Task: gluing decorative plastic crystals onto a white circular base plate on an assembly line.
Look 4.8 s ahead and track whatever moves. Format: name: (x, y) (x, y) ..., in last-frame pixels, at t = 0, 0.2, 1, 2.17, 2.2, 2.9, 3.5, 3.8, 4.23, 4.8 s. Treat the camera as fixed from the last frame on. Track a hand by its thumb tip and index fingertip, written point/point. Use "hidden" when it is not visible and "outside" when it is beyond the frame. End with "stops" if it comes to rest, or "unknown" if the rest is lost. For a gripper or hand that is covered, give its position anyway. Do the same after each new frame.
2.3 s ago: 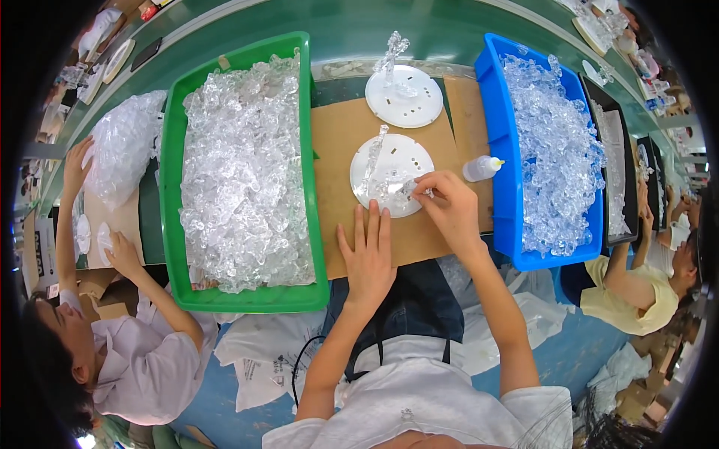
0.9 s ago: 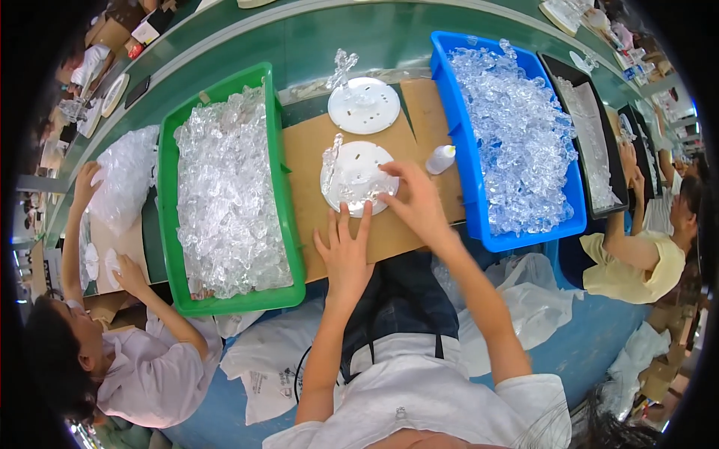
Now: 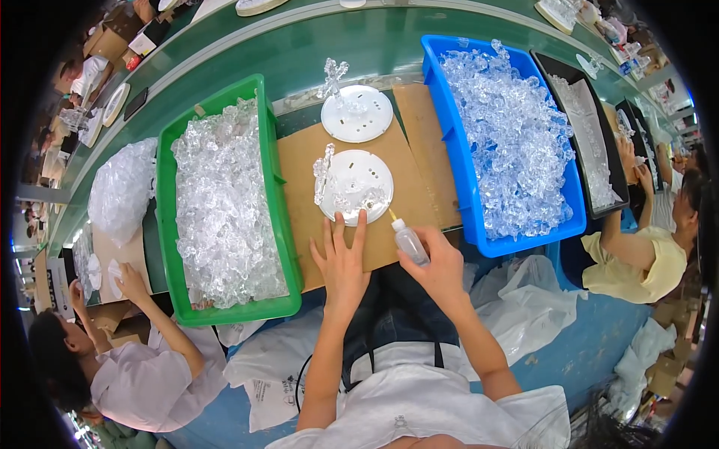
small glue bottle with yellow nozzle: (409, 241) (401, 234) (394, 245) (383, 255) (381, 255) (366, 250) (356, 251) (362, 251) (387, 237) (433, 158)
white round base plate with crystal cross: (355, 187) (355, 187) (355, 187) (355, 187) (355, 187) (355, 187) (355, 187) (355, 187) (355, 187) (348, 174)
left hand: (355, 263)/(362, 213) (355, 264)/(362, 213) (359, 264)/(362, 213) (367, 269)/(348, 219) (365, 270)/(346, 220) (359, 269)/(344, 224) unknown
right hand: (403, 253)/(417, 234) (398, 245)/(409, 228) (390, 256)/(401, 239) (379, 264)/(390, 242) (378, 263)/(389, 242) (370, 260)/(379, 240) (362, 260)/(372, 239) (366, 260)/(377, 239) (385, 248)/(396, 223) (419, 195)/(446, 167)

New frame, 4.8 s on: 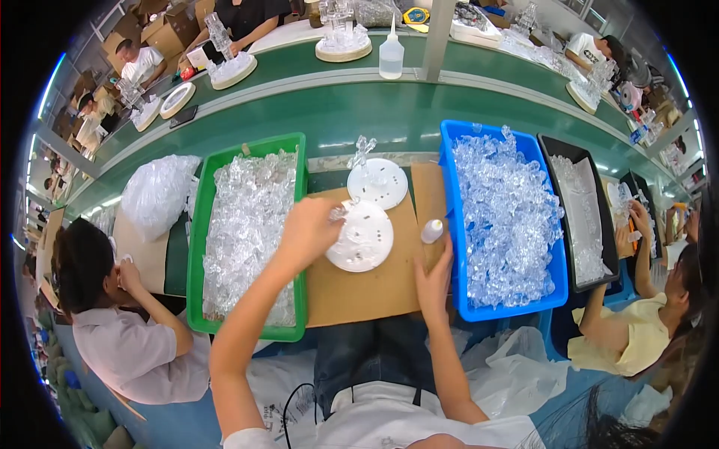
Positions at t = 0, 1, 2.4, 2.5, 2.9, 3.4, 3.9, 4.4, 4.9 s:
white round base plate with crystal cross: (359, 236) (405, 129) stops
white round base plate with crystal cross: (377, 183) (380, 190) (349, 215) (352, 214) (365, 237) stops
clear plastic crystal figurine: hidden (260, 166) (395, 244) (393, 243) (379, 246) (358, 243) (355, 240) (359, 241) (348, 242)
left hand: (336, 218)/(332, 206) (269, 170)/(267, 159) (365, 264)/(340, 234) (360, 254)/(341, 228) (380, 294)/(367, 269) (386, 298)/(375, 271) (381, 292)/(371, 262) (374, 284)/(364, 258) (366, 287)/(361, 266)
right hand: (418, 261)/(445, 239) (384, 163)/(376, 151) (391, 243)/(388, 236) (394, 241)/(390, 235) (385, 243)/(385, 239) (357, 244)/(372, 239) (356, 243)/(368, 238) (354, 242)/(369, 235) (504, 238)/(502, 223)

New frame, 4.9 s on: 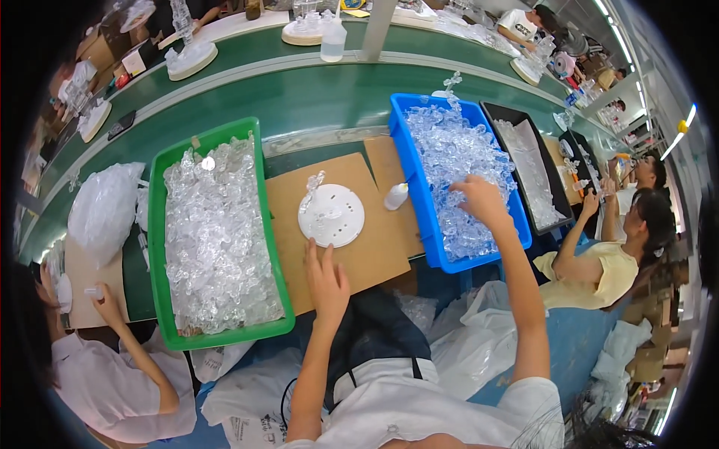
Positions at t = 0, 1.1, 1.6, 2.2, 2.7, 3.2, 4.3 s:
small glue bottle with yellow nozzle: (395, 196) (395, 196) (395, 196) (387, 241) (373, 258) (362, 266) (332, 266)
small clear plastic crystal: (456, 196) (352, 229) (347, 227) (341, 230) stops
left hand: (338, 266)/(329, 246) (333, 267)/(331, 247) (338, 268)/(333, 243) (346, 269)/(332, 242) (345, 267)/(329, 241) (341, 267)/(330, 241) (327, 278)/(314, 255)
right hand: (462, 196)/(458, 183) (356, 238)/(359, 221) (356, 236)/(357, 220) (381, 250)/(395, 233) (371, 273)/(380, 259) (361, 283)/(369, 268) (339, 279)/(349, 268)

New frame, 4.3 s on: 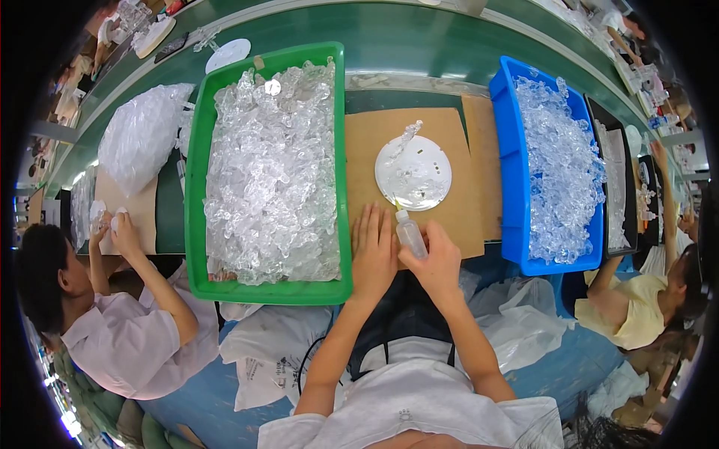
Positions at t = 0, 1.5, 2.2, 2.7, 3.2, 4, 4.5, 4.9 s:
small glue bottle with yellow nozzle: (410, 233) (408, 227) (496, 174) stops
white round base plate with crystal cross: (413, 173) (413, 173) (418, 162) (425, 36) (511, 55) stops
white round base plate with crystal cross: (228, 56) (228, 56) (228, 56) (228, 56) (409, 35) (407, 153) stops
left hand: (392, 238)/(385, 211) (428, 257)/(437, 227) (394, 132)/(388, 117) (404, 1)/outside (376, 24)/(388, 20) (294, 122)/(303, 104) (417, 216)/(417, 184) (410, 197)/(400, 173)
right hand: (407, 244)/(421, 235) (416, 243)/(428, 233) (475, 181)/(496, 169) (454, 245)/(480, 219) (459, 258)/(475, 237) (460, 278)/(469, 261) (408, 195)/(411, 169) (392, 144)/(404, 132)

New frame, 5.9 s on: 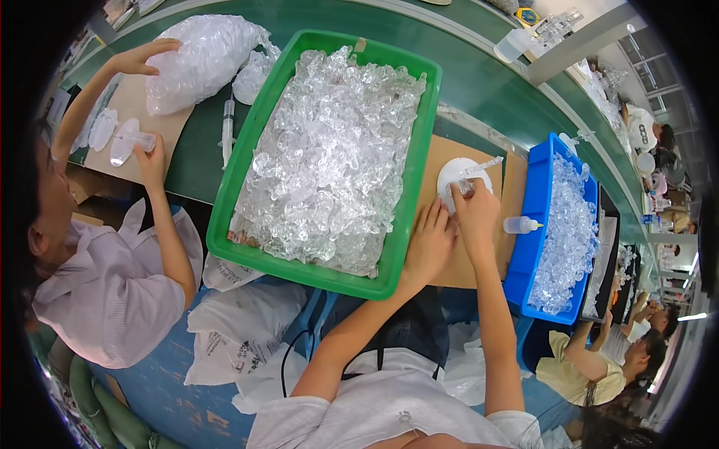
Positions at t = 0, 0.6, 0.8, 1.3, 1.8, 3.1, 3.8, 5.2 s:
white round base plate with crystal cross: (463, 185) (463, 185) (463, 185) (463, 185) (463, 185) (474, 197) (457, 192) (473, 203)
clear plastic crystal figurine: (463, 187) (470, 189) (468, 186) (466, 185) (465, 184) (488, 210) (460, 194) (492, 213)
left hand: (453, 235)/(454, 214) (455, 236)/(460, 213) (455, 237)/(461, 214) (454, 234)/(460, 213) (454, 232)/(461, 207) (466, 221)/(465, 198) (446, 211)/(444, 188) (468, 234)/(467, 203)
right hand: (453, 186)/(467, 182) (470, 180)/(474, 186) (466, 180)/(470, 185) (456, 183)/(473, 183) (457, 184)/(472, 186) (481, 207)/(482, 204) (450, 195)/(463, 190) (486, 211)/(489, 204)

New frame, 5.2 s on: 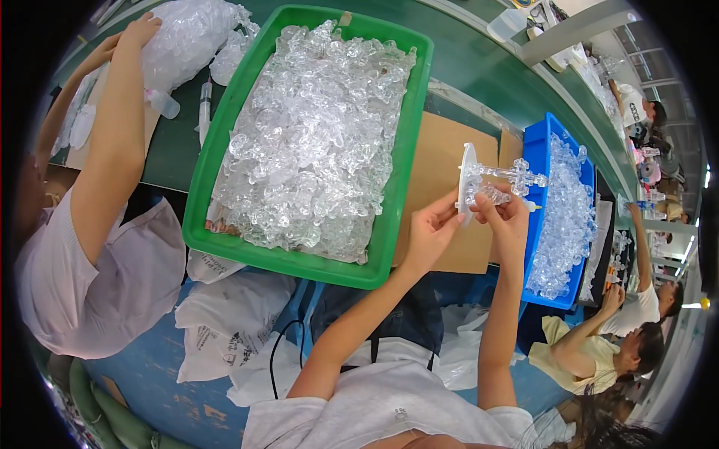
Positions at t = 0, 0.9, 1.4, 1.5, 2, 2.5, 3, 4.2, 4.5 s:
small glue bottle with yellow nozzle: (528, 207) (528, 207) (528, 207) (528, 207) (528, 207) (528, 207) (528, 207) (483, 244) (484, 242)
white round base plate with crystal cross: (467, 183) (424, 174) stops
clear plastic crystal figurine: (489, 194) (419, 174) stops
small clear plastic crystal: hidden hidden hidden hidden (438, 238) (457, 213) (441, 198) (456, 198) (456, 198)
left hand: (462, 216)/(461, 183) (403, 257)/(403, 233) (417, 255)/(425, 245) (417, 253)/(425, 244) (430, 249)/(431, 217) (420, 234)/(421, 202) (415, 231)/(418, 202) (431, 233)/(442, 205) (430, 231)/(443, 203)
right hand: (481, 192)/(485, 184) (462, 213)/(482, 186) (556, 219)/(565, 209) (562, 222)/(572, 214) (452, 252)/(458, 228) (453, 212)/(460, 203) (437, 193)/(449, 197) (456, 247)/(471, 231) (456, 243)/(471, 227)

